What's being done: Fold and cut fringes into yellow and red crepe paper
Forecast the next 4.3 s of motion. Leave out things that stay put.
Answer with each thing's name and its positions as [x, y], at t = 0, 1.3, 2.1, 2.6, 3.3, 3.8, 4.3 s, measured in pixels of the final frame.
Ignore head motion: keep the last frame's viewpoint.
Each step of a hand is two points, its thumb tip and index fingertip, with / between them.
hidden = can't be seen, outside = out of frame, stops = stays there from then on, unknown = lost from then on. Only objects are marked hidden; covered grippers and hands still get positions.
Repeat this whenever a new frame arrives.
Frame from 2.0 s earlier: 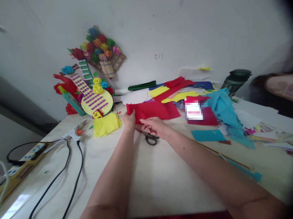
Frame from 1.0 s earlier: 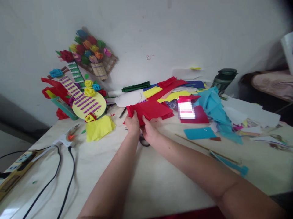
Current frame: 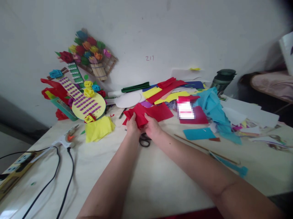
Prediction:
red crepe paper strip: [145, 113] [146, 113] [144, 113] [142, 114] [138, 115] [139, 114] [141, 113]
black-handled scissors: [143, 139] [143, 139] [143, 139] [143, 139] [155, 132] [137, 121] [148, 114]
right hand: [144, 113]/[142, 113] [144, 115]/[143, 113] [145, 114]/[143, 113] [142, 134]/[145, 134] [161, 133]/[155, 132] [134, 126]/[139, 123] [141, 118]/[146, 114]

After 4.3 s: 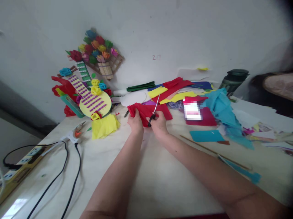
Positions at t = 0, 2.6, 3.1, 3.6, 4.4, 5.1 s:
black-handled scissors: [154, 114] [144, 125] stops
left hand: [137, 109]/[137, 110] [126, 111]/[126, 112] stops
right hand: [147, 117]/[152, 113] [144, 123]/[141, 129] [141, 124]/[141, 129] [140, 126]/[143, 130] stops

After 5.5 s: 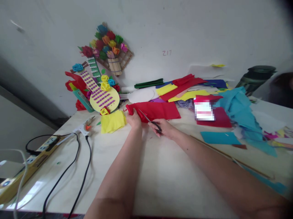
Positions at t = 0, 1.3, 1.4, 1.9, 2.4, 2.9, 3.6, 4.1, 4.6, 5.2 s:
black-handled scissors: [151, 122] [151, 120] [151, 120] [152, 120] [153, 119] [153, 120] [151, 124] [152, 120] [154, 117] [154, 117]
left hand: [134, 109]/[134, 110] [137, 108]/[137, 110] [137, 108]/[138, 111] [139, 108]/[140, 110] [141, 108]/[141, 111] [140, 109]/[140, 110] [139, 108]/[140, 110] [141, 108]/[141, 110] [145, 107]/[145, 109] [144, 107]/[145, 110]
right hand: [149, 124]/[152, 127] [150, 122]/[151, 125] [150, 122]/[151, 125] [150, 120]/[152, 125] [151, 119]/[154, 125] [151, 119]/[153, 125] [146, 125]/[153, 119] [149, 122]/[149, 116] [155, 116]/[155, 124] [152, 117]/[154, 124]

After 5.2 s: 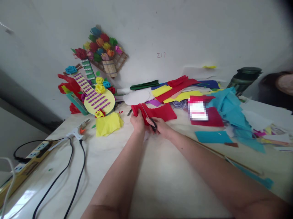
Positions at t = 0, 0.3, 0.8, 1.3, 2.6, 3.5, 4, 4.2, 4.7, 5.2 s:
right hand: [147, 119]/[149, 125] [147, 119]/[149, 125] [147, 120]/[148, 124] [150, 116]/[151, 123] [152, 110]/[147, 120] [151, 113]/[150, 121] [152, 114]/[150, 121] [151, 114]/[150, 121] [151, 115]/[152, 121] [150, 116]/[151, 121]

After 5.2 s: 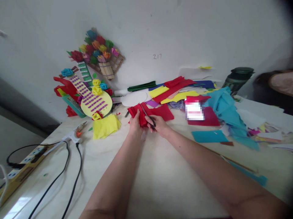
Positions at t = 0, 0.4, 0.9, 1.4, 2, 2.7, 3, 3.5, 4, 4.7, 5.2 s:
right hand: [146, 117]/[148, 122] [149, 114]/[148, 121] [146, 114]/[145, 115] [149, 111]/[147, 117] [149, 113]/[149, 120] [150, 112]/[148, 117] [149, 113]/[148, 118] [148, 114]/[149, 120] [148, 114]/[149, 120] [149, 114]/[150, 120] [146, 116]/[148, 120]

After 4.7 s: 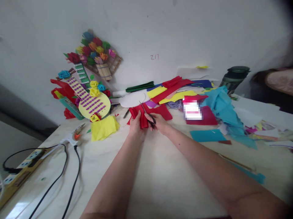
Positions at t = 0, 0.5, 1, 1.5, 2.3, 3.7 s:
right hand: [147, 115]/[148, 121] [144, 116]/[146, 121] [148, 113]/[146, 118] [148, 113]/[148, 119] [150, 110]/[148, 116] [146, 116]/[147, 117]

